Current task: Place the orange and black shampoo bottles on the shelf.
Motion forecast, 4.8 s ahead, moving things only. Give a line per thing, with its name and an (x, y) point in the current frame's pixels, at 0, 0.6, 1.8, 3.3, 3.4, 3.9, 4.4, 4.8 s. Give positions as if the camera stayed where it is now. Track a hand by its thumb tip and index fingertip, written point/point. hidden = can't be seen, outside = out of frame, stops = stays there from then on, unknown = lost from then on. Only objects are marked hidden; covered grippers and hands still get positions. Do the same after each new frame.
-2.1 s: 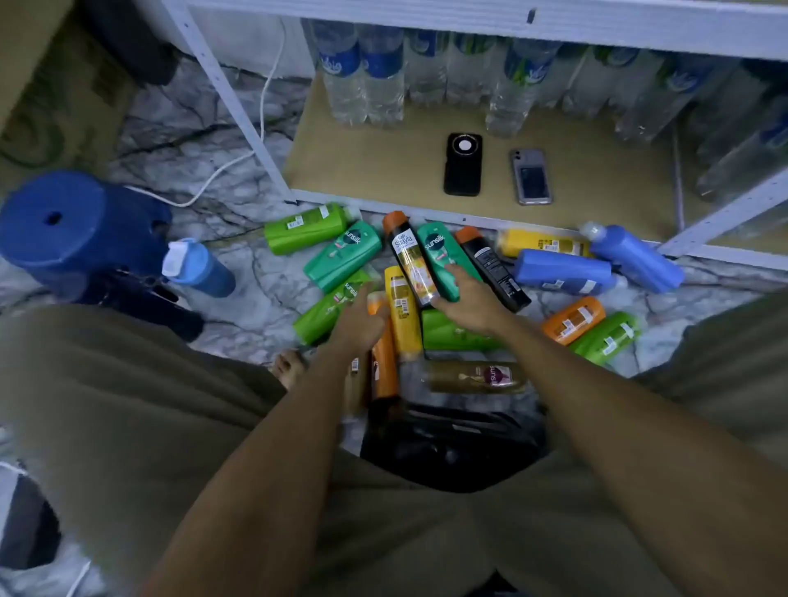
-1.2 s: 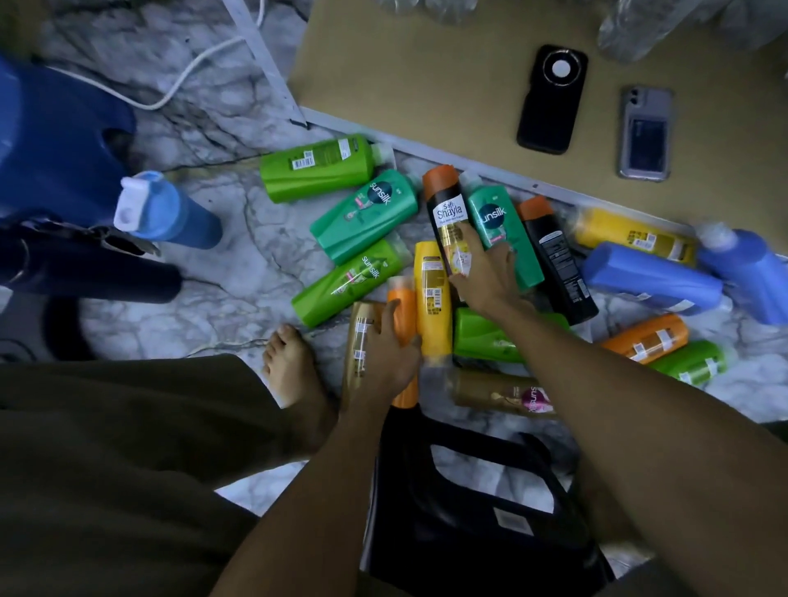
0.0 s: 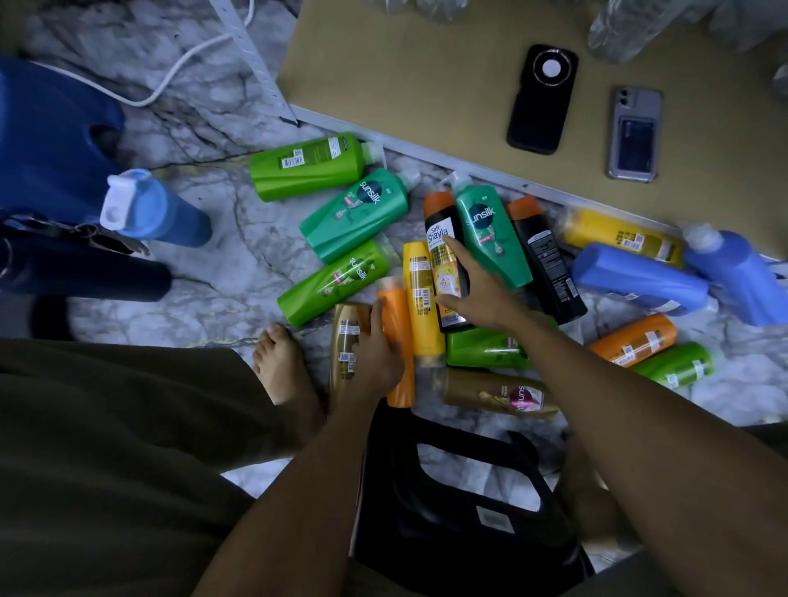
orange shampoo bottle: (396, 342) (408, 349) (483, 277) hidden hidden hidden hidden hidden
black shampoo bottle with orange cap: (447, 260) (459, 295) (577, 251) hidden hidden hidden hidden hidden
left hand: (394, 345)/(381, 296) (419, 339)/(380, 299) (469, 250)/(450, 156) unknown
right hand: (437, 299)/(445, 235) (449, 327)/(458, 266) (545, 297)/(601, 181) unknown

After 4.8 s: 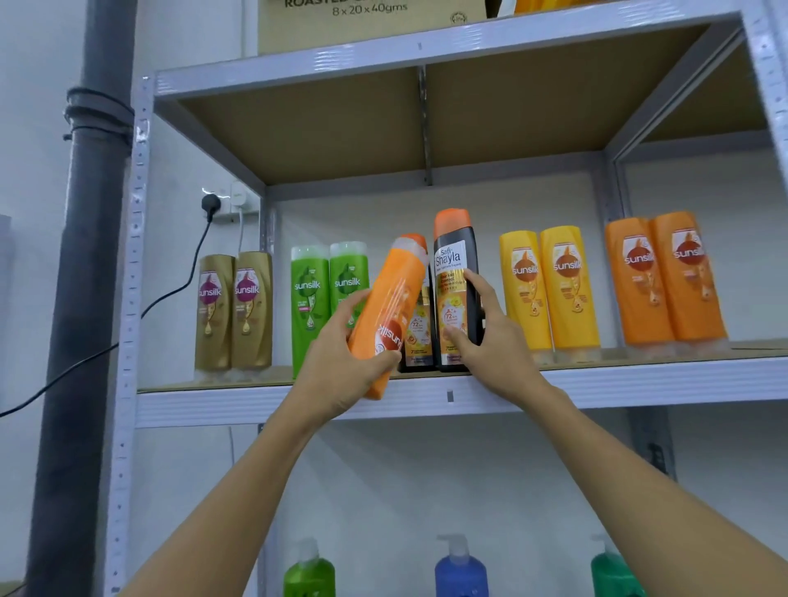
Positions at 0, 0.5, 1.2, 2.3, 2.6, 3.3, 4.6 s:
orange shampoo bottle: (387, 316) (376, 313) (411, 287) (418, 298) (416, 299) (412, 297) (635, 273)
left hand: (400, 353)/(369, 286) (375, 306)/(356, 278) (410, 227)/(399, 196) (430, 339)/(396, 274) (434, 343)/(396, 274) (430, 349)/(391, 276) (647, 331)/(600, 261)
right hand: (446, 325)/(466, 269) (451, 324)/(474, 269) (449, 323)/(470, 268) (457, 350)/(476, 276) (456, 351)/(475, 276) (455, 352)/(475, 279) (699, 369)/(707, 318)

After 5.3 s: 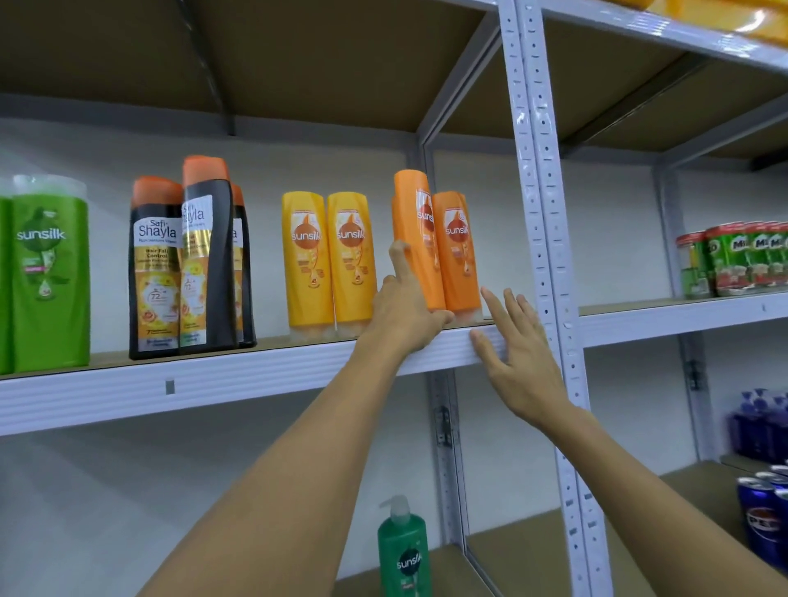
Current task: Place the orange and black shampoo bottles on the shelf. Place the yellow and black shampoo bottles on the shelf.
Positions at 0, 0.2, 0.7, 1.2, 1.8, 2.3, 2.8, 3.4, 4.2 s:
left hand: (452, 314)/(408, 246) (449, 310)/(407, 255) (381, 448)/(371, 387) outside outside unknown
right hand: (475, 331)/(487, 286) (474, 331)/(487, 286) (450, 429)/(458, 381) outside outside outside outside outside outside

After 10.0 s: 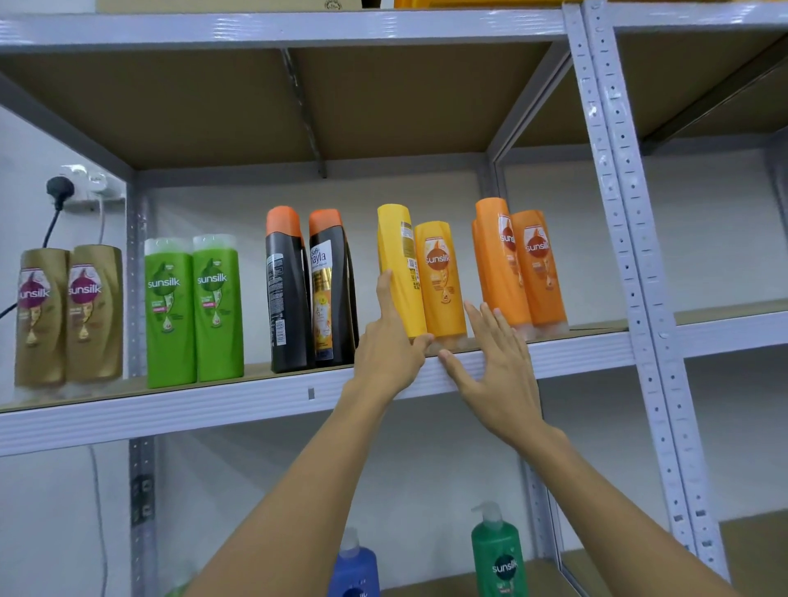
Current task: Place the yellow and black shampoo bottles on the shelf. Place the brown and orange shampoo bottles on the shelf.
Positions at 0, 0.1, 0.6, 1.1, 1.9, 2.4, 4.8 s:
left hand: (430, 335)/(384, 268) (431, 335)/(385, 271) (410, 385)/(394, 341) (382, 571)/(370, 511) outside unknown
right hand: (445, 349)/(470, 301) (446, 350)/(471, 300) (448, 371)/(471, 321) (443, 554)/(455, 481) outside outside outside

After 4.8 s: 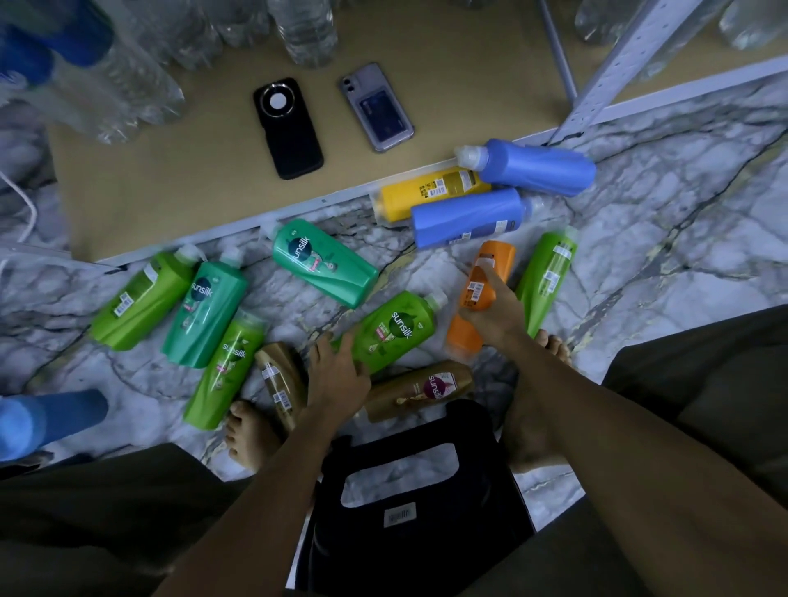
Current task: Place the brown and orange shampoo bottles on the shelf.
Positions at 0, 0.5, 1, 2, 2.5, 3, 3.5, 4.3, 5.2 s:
brown shampoo bottle: (286, 389) (291, 387) (297, 382) (325, 374) (319, 369) (301, 332) (158, 236) hidden hidden
orange shampoo bottle: (479, 299) (411, 334) (363, 360) (339, 356) (338, 368) (321, 362) (109, 373) hidden hidden
left hand: (361, 366)/(349, 328) (320, 395)/(296, 359) (314, 400)/(277, 366) (331, 399)/(298, 354) (317, 391)/(283, 348) (287, 348)/(254, 312) (70, 278)/outside unknown
right hand: (457, 307)/(480, 258) (403, 342)/(412, 282) (366, 367)/(363, 304) (351, 365)/(331, 310) (346, 368)/(338, 310) (319, 333)/(333, 272) (168, 253)/(195, 108) unknown

